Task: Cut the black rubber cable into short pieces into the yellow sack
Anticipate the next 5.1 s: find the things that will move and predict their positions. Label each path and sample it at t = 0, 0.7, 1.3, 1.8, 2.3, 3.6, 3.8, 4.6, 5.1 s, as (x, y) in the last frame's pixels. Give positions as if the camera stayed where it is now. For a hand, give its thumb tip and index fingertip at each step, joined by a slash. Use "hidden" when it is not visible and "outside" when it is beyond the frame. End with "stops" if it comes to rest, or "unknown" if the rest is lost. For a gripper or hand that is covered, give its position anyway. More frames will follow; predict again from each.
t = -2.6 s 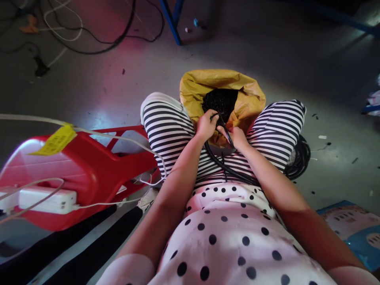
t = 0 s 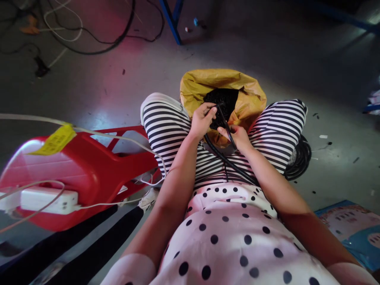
left hand: (219, 106)/(216, 108) (218, 110)/(217, 110) (218, 114)/(218, 115) (217, 117)/(218, 118) (217, 119)/(217, 120) (211, 104)/(211, 110) (215, 104)/(214, 107) (217, 108)/(217, 109) (216, 109)/(217, 109)
right hand: (217, 128)/(226, 136) (217, 128)/(226, 136) (217, 127)/(228, 140) (215, 129)/(228, 140) (214, 130)/(226, 141) (212, 136)/(221, 137) (218, 127)/(225, 135) stops

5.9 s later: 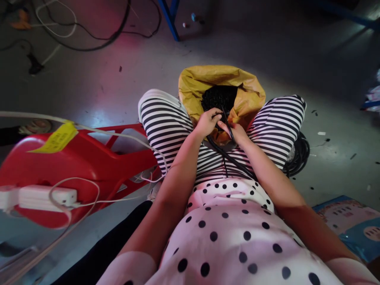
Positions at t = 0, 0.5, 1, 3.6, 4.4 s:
left hand: (220, 117)/(223, 116) (221, 119)/(224, 119) (220, 117)/(221, 116) (217, 110)/(218, 116) (216, 104)/(212, 107)

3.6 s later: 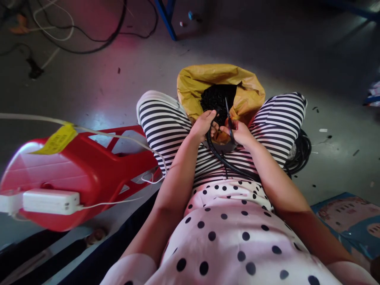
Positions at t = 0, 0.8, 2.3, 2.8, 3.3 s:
left hand: (217, 109)/(218, 115) (215, 103)/(211, 107) (218, 109)/(217, 109) (220, 118)/(223, 117) (217, 116)/(218, 116)

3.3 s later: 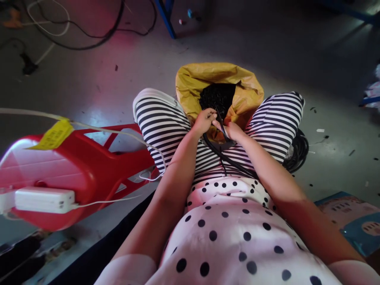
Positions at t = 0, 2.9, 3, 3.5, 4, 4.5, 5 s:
black rubber cable bundle: (221, 155) (222, 157) (222, 157) (225, 151) (229, 149) stops
scissors: (223, 130) (213, 120) (212, 120) (217, 120) (220, 119) (224, 117) (224, 116)
left hand: (216, 115)/(217, 115) (212, 124)/(211, 124) (211, 125)/(210, 125) (209, 113)/(207, 119) (216, 106)/(213, 110) (214, 104)/(212, 107) (215, 106)/(211, 107)
right hand: (211, 121)/(220, 133) (208, 118)/(217, 122) stops

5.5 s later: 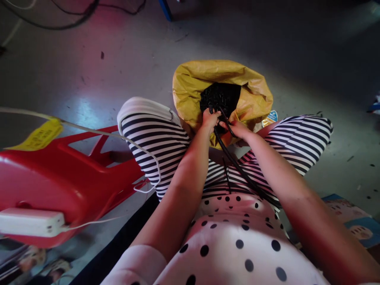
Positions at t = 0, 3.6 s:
left hand: (220, 112)/(215, 111) (221, 115)/(218, 118)
right hand: (219, 123)/(226, 131) (228, 106)/(234, 101)

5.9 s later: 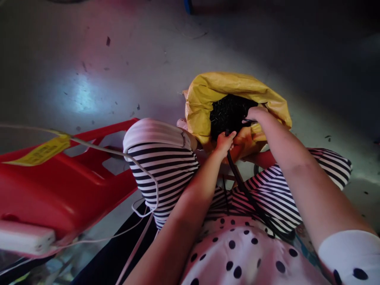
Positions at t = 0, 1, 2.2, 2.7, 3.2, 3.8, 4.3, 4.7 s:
black rubber cable bundle: (236, 173) (239, 178) hidden (239, 188) (238, 187) (239, 181) (238, 185) (236, 184)
scissors: (247, 121) (233, 147) hidden (237, 165) (233, 164) (243, 175) (265, 151) (256, 152)
yellow sack: (237, 112) (238, 114) hidden (244, 135) (246, 140) stops
left hand: (237, 131)/(231, 136) (235, 141)/(231, 141) unknown
right hand: (241, 122)/(250, 120) (241, 108)/(241, 110) unknown

